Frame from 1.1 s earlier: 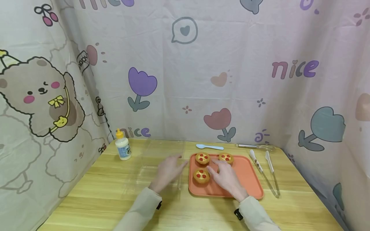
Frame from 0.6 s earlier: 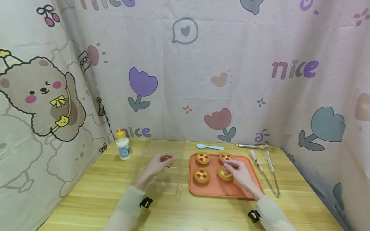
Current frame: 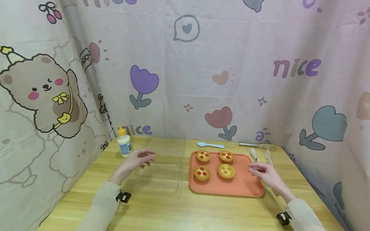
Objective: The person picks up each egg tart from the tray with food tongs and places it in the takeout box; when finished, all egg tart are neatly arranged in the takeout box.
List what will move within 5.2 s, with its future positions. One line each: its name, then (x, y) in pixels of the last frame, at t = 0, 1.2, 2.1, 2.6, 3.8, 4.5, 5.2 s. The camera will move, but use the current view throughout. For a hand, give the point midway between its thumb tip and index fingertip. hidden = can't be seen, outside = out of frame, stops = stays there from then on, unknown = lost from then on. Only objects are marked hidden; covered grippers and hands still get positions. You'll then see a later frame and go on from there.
white-tipped metal food tongs: (264, 162) (264, 162) (264, 162) (267, 169) (257, 157) (252, 164) (250, 170)
left hand: (149, 156) (131, 165) stops
right hand: (247, 169) (271, 181) (266, 178) (268, 177) (261, 166) (259, 169) (256, 174)

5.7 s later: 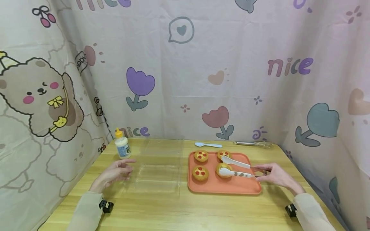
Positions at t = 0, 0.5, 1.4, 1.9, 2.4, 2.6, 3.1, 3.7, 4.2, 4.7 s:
white-tipped metal food tongs: (246, 170) (246, 172) (244, 172) (236, 169) (228, 167) (224, 166) (213, 165) (204, 163) (195, 165) (190, 164)
egg tart with yellow fruit topping: (224, 170) (224, 170) (223, 169) (215, 166) (206, 164) (202, 163) (192, 161) (182, 159) (174, 163) (170, 162)
right hand: (253, 175) (253, 176) (251, 176) (243, 173) (233, 171) (230, 171) (218, 169) (207, 167) (198, 169) (193, 169)

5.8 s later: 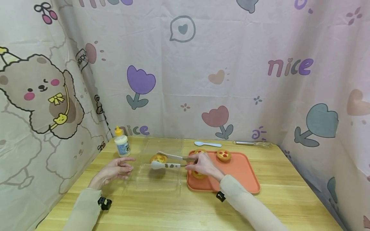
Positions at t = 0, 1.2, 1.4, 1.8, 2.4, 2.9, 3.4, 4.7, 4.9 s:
white-tipped metal food tongs: (179, 162) (168, 163) (166, 162) (165, 165) (171, 163) (168, 162) (168, 163) (171, 161) (175, 162)
egg tart with yellow fruit topping: (159, 160) (150, 163) (148, 162) (147, 166) stops
right hand: (181, 165) (168, 166) (167, 165) (166, 166) (172, 165) (169, 164) (170, 165) (173, 163) (177, 164)

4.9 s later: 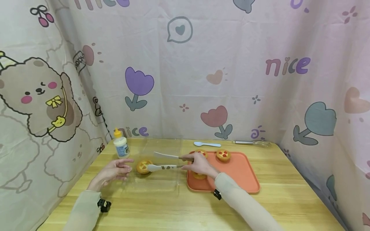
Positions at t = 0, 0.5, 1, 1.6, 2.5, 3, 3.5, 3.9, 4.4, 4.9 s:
white-tipped metal food tongs: (175, 162) (183, 162) (195, 162) (206, 158) (219, 166) (221, 170) (222, 171) (221, 170) (218, 165) (212, 161)
egg tart with red fruit topping: (198, 175) (198, 175) (198, 175) (198, 175) (198, 175) (198, 175) (200, 172) (198, 171) (195, 165) (188, 159)
right hand: (176, 164) (186, 165) (198, 165) (210, 161) (224, 168) (226, 173) (227, 173) (226, 173) (223, 169) (216, 164)

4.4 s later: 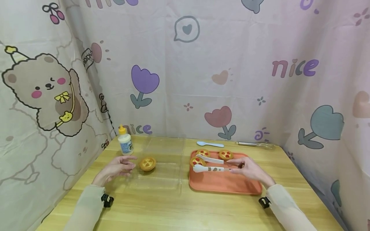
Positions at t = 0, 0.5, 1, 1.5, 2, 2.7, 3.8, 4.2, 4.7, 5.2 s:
white-tipped metal food tongs: (221, 166) (214, 161) (205, 160) (194, 162) (187, 168) (180, 169) (179, 169) (181, 168) (182, 167) (176, 169)
egg tart with red fruit topping: (198, 164) (191, 158) (182, 158) (171, 162) (166, 170) (157, 173) (156, 175) (158, 174) (156, 175) (150, 176)
right hand: (225, 169) (218, 164) (209, 163) (197, 164) (190, 169) (182, 170) (181, 169) (183, 168) (184, 168) (178, 170)

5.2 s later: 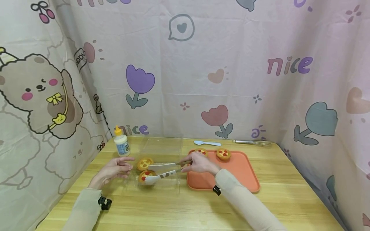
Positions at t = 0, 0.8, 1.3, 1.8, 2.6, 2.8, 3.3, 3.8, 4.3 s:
white-tipped metal food tongs: (173, 169) (173, 169) (179, 166) (186, 165) (199, 158) (204, 161) (214, 159) (224, 158) (233, 158)
right hand: (175, 170) (174, 169) (181, 167) (189, 167) (203, 161) (208, 163) (218, 162) (228, 162) (238, 163)

